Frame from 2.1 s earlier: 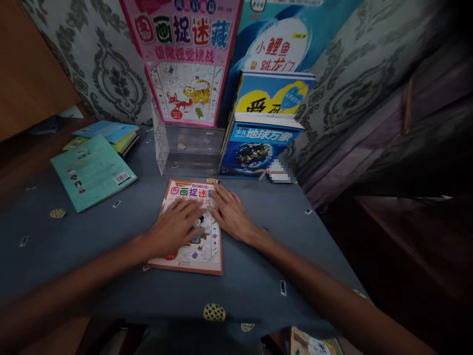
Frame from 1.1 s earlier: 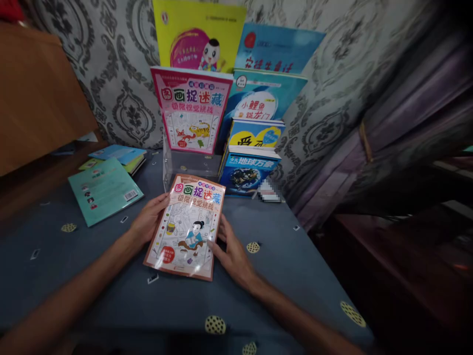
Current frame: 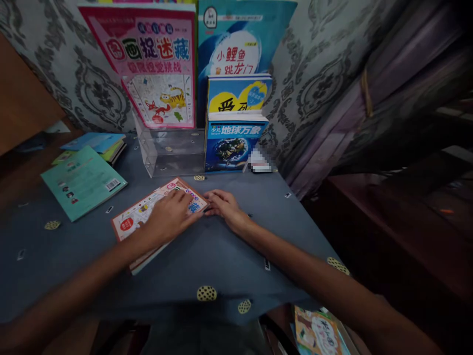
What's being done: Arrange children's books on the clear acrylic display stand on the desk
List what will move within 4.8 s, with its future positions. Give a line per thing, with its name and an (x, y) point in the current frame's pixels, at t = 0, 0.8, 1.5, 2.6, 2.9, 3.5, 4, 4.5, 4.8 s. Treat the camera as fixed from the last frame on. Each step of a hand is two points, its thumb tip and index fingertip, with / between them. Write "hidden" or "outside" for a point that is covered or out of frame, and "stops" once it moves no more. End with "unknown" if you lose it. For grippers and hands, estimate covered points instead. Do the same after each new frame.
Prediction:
orange-bordered hidden-picture book: (158, 220) (162, 216) (161, 218) (166, 212) (166, 211) (165, 210) (163, 216) (160, 213) (157, 190)
left hand: (196, 211)/(191, 202) (199, 207)/(195, 212) (197, 211)/(197, 213) (185, 249)/(190, 235) (187, 242)/(192, 234) (184, 241)/(194, 236) (148, 211)/(141, 192) (122, 180)/(133, 185) (98, 154)/(125, 154)
right hand: (204, 194)/(204, 196) (210, 191)/(206, 195) (201, 205)/(202, 198) (192, 188)/(192, 183) (195, 210)/(193, 207) (189, 219)/(187, 216) (180, 201)/(184, 197) (171, 199)/(169, 195) (178, 189)/(170, 184)

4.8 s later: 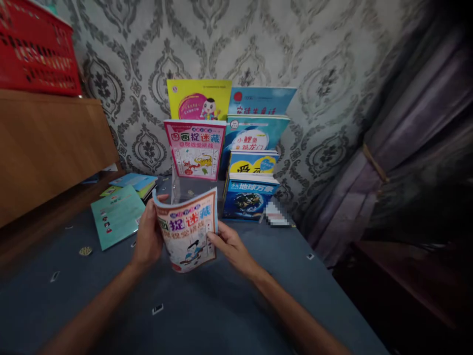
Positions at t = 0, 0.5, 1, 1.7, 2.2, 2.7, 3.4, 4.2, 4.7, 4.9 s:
orange-bordered hidden-picture book: (188, 233) (195, 230) (197, 225) (194, 173) (198, 211) (197, 209) (192, 154) (196, 132) (198, 137) (198, 138)
left hand: (155, 200)/(168, 200) (169, 226)/(177, 221) (173, 222)/(181, 224) (167, 173)/(174, 173) (176, 209)/(174, 216) (179, 200)/(178, 207) (165, 154)/(163, 150) (169, 133)/(166, 126) (172, 136)/(167, 132) (172, 137)/(167, 132)
right hand: (206, 235)/(197, 228) (218, 236)/(208, 225) (223, 212)/(215, 206) (220, 172)/(214, 170) (221, 201)/(214, 195) (220, 199)/(213, 200) (221, 160)/(217, 164) (227, 129)/(222, 131) (227, 135)/(220, 133) (227, 136)/(220, 134)

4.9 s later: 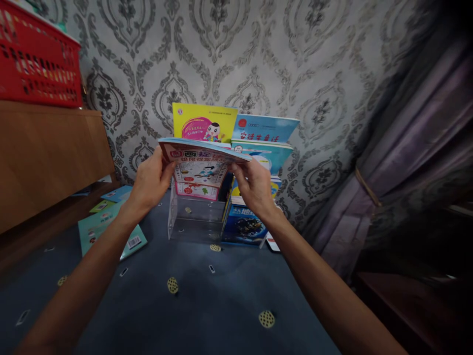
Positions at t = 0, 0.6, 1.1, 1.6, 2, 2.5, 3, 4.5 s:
left hand: (175, 161)/(170, 155) (175, 165)/(172, 159) (173, 162)/(169, 154) (175, 165)/(172, 164) (177, 165)/(178, 163) (177, 166)/(172, 161) (176, 164)/(176, 164) (177, 161)/(179, 164)
right hand: (233, 165)/(225, 162) (232, 164)/(224, 162) (229, 160)/(223, 159) (227, 167)/(221, 163) (231, 164)/(225, 158) (231, 165)/(227, 151) (226, 170)/(220, 163) (221, 177)/(216, 163)

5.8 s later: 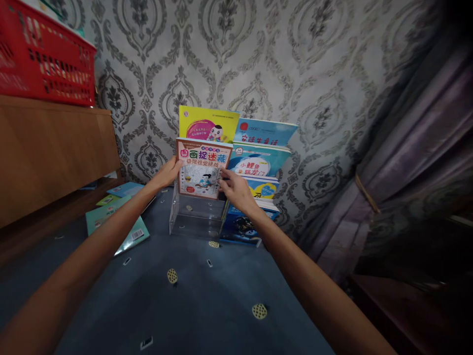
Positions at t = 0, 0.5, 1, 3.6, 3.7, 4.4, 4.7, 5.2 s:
mint-green Journey to the West book: (116, 226) (116, 226) (116, 226) (116, 226) (116, 226) (116, 226) (116, 226) (113, 269)
small book stack with light blue top cover: (125, 191) (125, 191) (125, 191) (133, 198) (132, 198) (128, 200) stops
left hand: (181, 160)/(183, 161) (182, 160)/(184, 157) (182, 160)/(183, 160) (130, 201)/(138, 195) unknown
right hand: (218, 180)/(216, 167) (219, 181)/(218, 168) (218, 180)/(215, 165) (195, 269)/(186, 271) (195, 268)/(187, 270) (195, 270)/(186, 269) (195, 271)/(185, 270) (187, 280)/(176, 275)

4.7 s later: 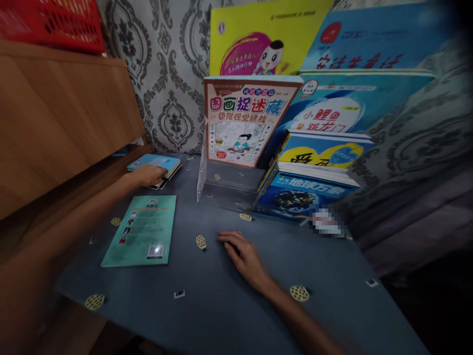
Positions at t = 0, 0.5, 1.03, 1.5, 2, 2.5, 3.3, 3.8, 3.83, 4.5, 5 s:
mint-green Journey to the West book: (144, 228) (146, 231) (181, 261) (206, 273) (225, 279) (220, 278) (218, 280) (236, 264) (236, 263) (253, 282) (200, 303)
left hand: (161, 180)/(165, 175) (145, 202)/(149, 197) (163, 224)/(163, 212) (176, 236)/(175, 230) (219, 249)/(220, 238) (222, 240)/(218, 230) (222, 246)/(216, 229) (227, 229)/(218, 213) (227, 227)/(218, 212) (215, 233)/(211, 217) (177, 244)/(180, 223)
right hand: (226, 243)/(215, 241) (217, 252)/(206, 245) (180, 323)/(178, 289) (218, 348)/(206, 296) (249, 296)/(241, 266) (239, 261)/(236, 240) (247, 263)/(255, 256) (255, 280)/(251, 268) (255, 283)/(250, 271) (268, 311)/(254, 271) (210, 350)/(193, 298)

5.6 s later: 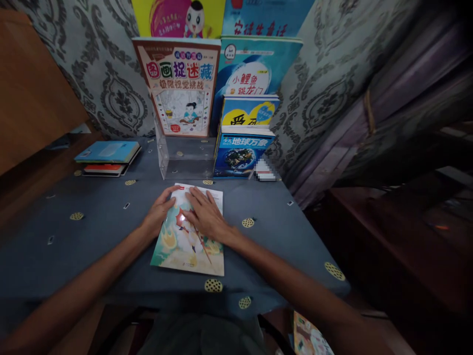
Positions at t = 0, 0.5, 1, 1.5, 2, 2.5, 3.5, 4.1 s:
mint-green Journey to the West book: (191, 228) (196, 223) (195, 224) (198, 222) (200, 213) (201, 207) (200, 210) (201, 205)
left hand: (181, 197)/(179, 187) (187, 195)/(189, 187) (188, 198)/(198, 191) (219, 229)/(227, 209) (217, 256)/(232, 225) (222, 244)/(231, 216) (193, 188)/(192, 183) (219, 227)/(230, 223)
right hand: (184, 212)/(184, 195) (221, 196)/(215, 190) (226, 193)/(222, 192) (229, 193)/(223, 191) (224, 187)/(217, 184) (219, 185)/(215, 179) stops

